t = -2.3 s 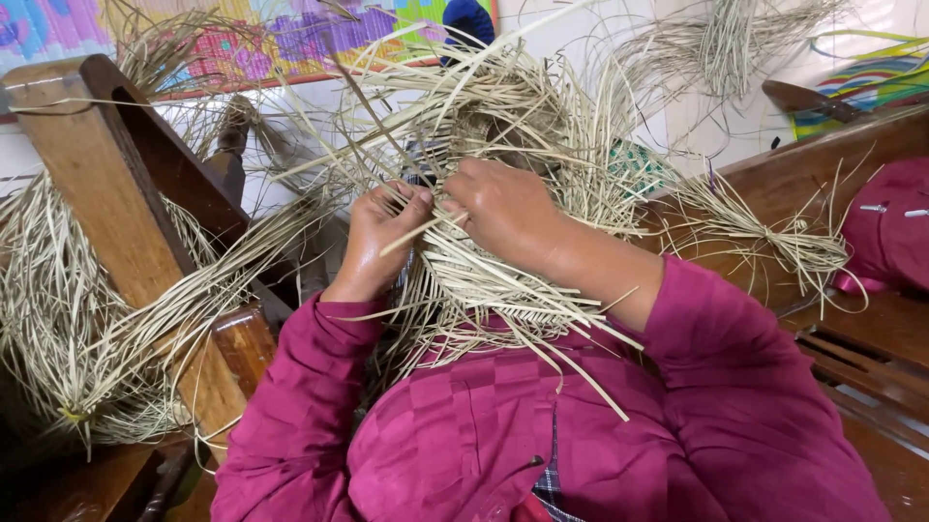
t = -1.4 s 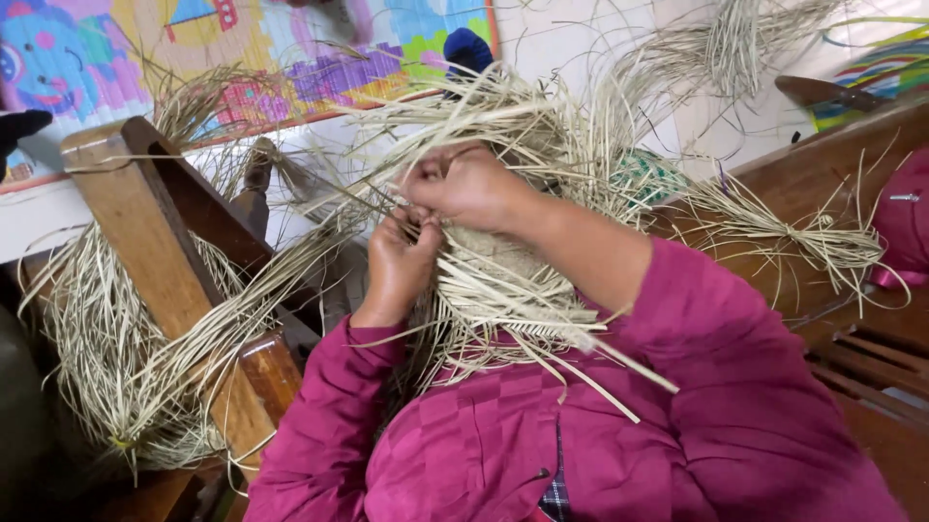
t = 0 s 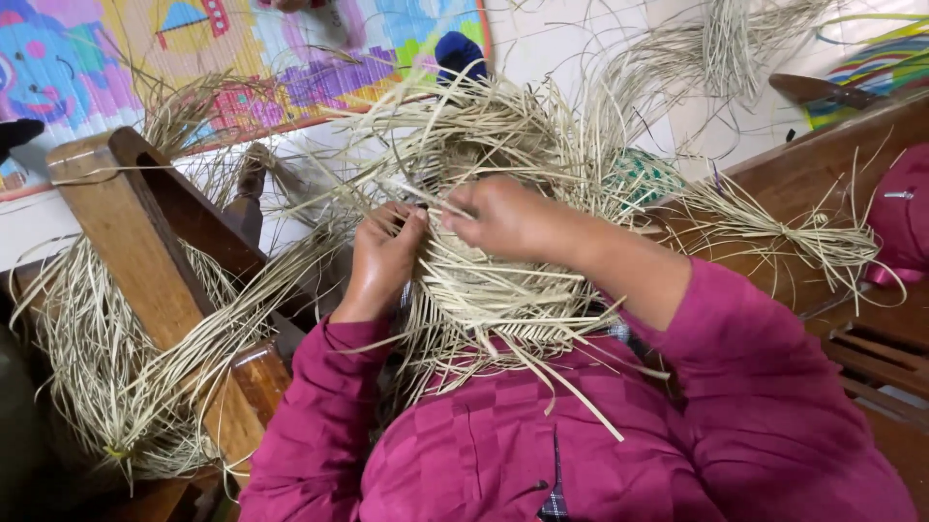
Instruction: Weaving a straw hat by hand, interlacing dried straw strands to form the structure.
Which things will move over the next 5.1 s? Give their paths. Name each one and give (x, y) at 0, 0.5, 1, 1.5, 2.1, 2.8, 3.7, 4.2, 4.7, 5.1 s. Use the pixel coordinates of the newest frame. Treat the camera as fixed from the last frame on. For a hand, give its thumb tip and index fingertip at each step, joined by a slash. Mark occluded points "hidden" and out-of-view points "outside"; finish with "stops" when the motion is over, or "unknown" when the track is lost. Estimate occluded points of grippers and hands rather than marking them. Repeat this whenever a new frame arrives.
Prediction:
partly woven straw hat: (493, 220) (493, 217) (502, 217) (504, 226) (507, 224) (499, 215) (480, 222) (472, 221) (471, 227) (477, 227)
left hand: (426, 214)/(429, 221) (431, 216)/(431, 221) (428, 227)/(421, 220) (419, 212)/(417, 212) (431, 204)/(424, 213) (381, 192)/(371, 197) (399, 253)/(400, 263) (397, 258)/(399, 262) (401, 257)/(408, 259) (403, 253)/(407, 258)
right hand: (446, 220)/(448, 220) (442, 238)/(452, 233) (407, 196)/(405, 202) (441, 216)/(445, 197) (487, 254)/(482, 251) (464, 258)/(457, 254) (443, 244)/(437, 246) (389, 257)/(392, 250) (413, 290)/(429, 286) (427, 260)/(422, 262)

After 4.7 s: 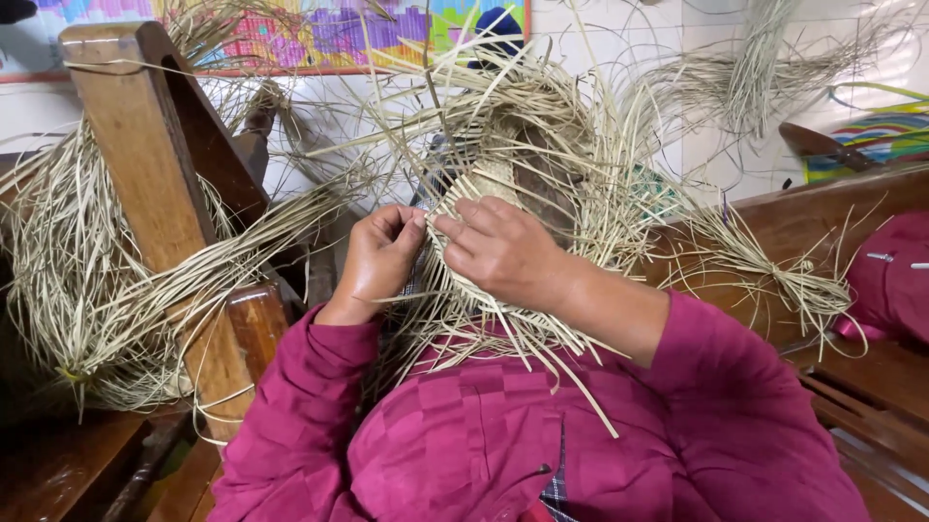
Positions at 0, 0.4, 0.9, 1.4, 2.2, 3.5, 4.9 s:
partly woven straw hat: (505, 200) (517, 199) stops
left hand: (423, 219)/(429, 222) (427, 215)/(430, 220) (428, 212)/(430, 220) (425, 211)/(424, 221) (426, 203)/(425, 215) (431, 199)/(431, 205) (437, 195)/(437, 206)
right hand: (440, 251)/(455, 250) (471, 220)/(462, 222) (452, 223)/(451, 221) (440, 193)/(428, 186) (458, 229)/(458, 228) (446, 186)/(438, 188) (460, 214)/(456, 215)

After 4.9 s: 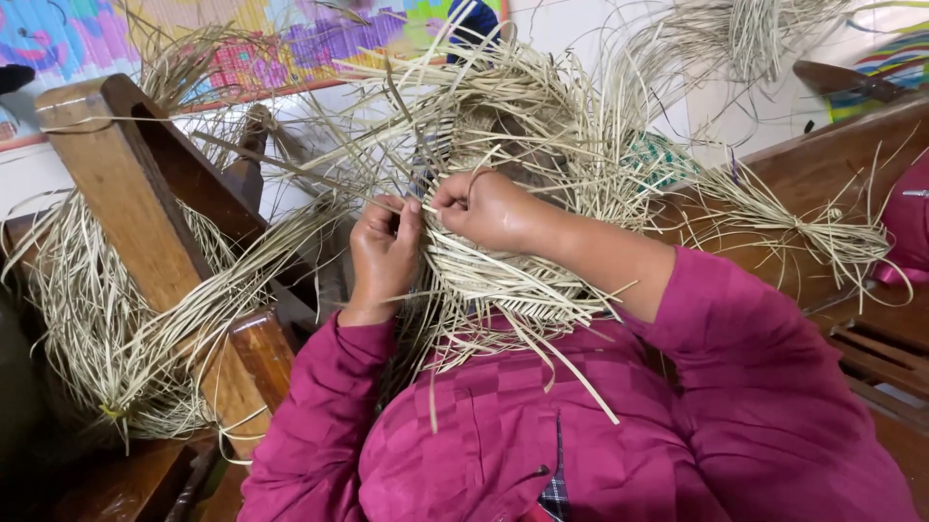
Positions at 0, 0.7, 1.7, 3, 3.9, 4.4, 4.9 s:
partly woven straw hat: (501, 193) (499, 194) (496, 195) (508, 198) (509, 200) (522, 202) (508, 199)
left hand: (414, 203)/(417, 214) (420, 207)/(422, 220) (414, 203)/(415, 223) (419, 190)/(417, 211) (402, 201)/(340, 196) (432, 212)/(322, 200) (351, 132)/(246, 120)
right hand: (439, 220)/(437, 220) (422, 206)/(419, 205) (439, 224)/(453, 220) (461, 198)/(476, 176) (463, 229)/(464, 208) (458, 232)/(471, 216) (459, 249)/(465, 222)

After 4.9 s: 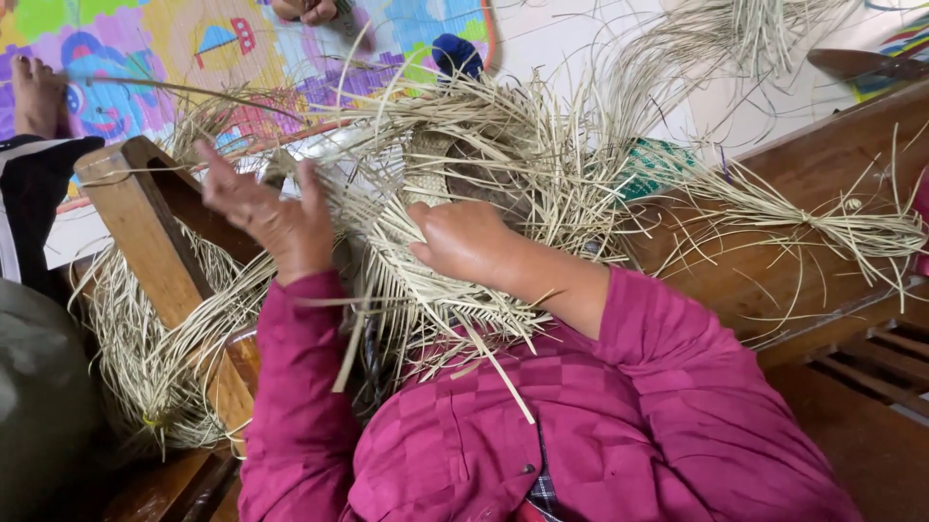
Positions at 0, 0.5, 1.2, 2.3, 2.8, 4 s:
partly woven straw hat: (462, 206) (462, 208) (485, 206) (483, 208) (480, 210) (456, 211)
left hand: (308, 156)/(200, 152) (443, 252)/(443, 201) (447, 240)/(445, 238) (453, 242)/(452, 234) (498, 254)/(493, 254) (423, 237)/(427, 232)
right hand: (417, 255)/(425, 230) (452, 251)/(445, 244) (571, 211)/(565, 217) (684, 106)/(677, 113) (555, 263)/(547, 260) (432, 226)/(417, 209)

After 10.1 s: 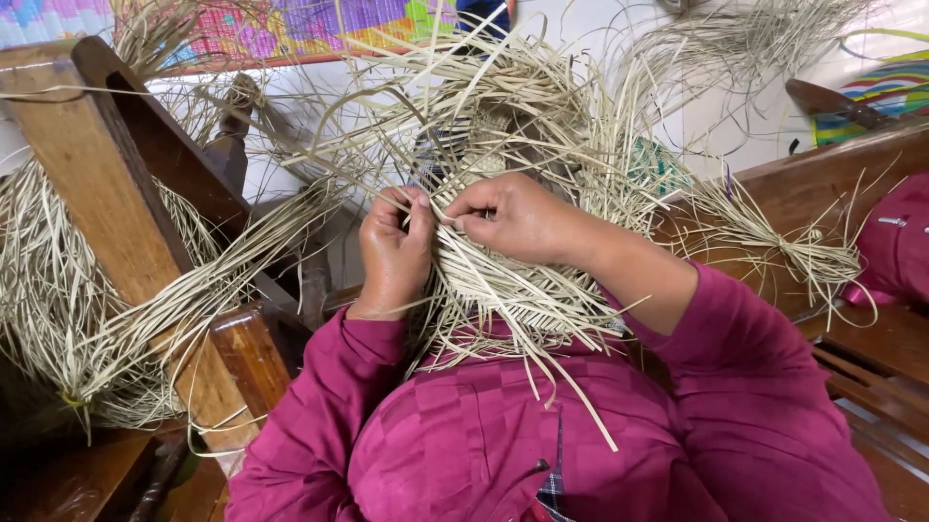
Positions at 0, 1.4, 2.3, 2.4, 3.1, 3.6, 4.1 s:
left hand: (417, 198)/(420, 199) (426, 193)/(422, 207) (406, 213)/(409, 221) stops
right hand: (459, 226)/(444, 222) (481, 233)/(465, 235) (447, 233)/(460, 233) (447, 234)/(462, 235) (423, 236)/(422, 229) (451, 232)/(437, 244) (438, 238)/(452, 228)

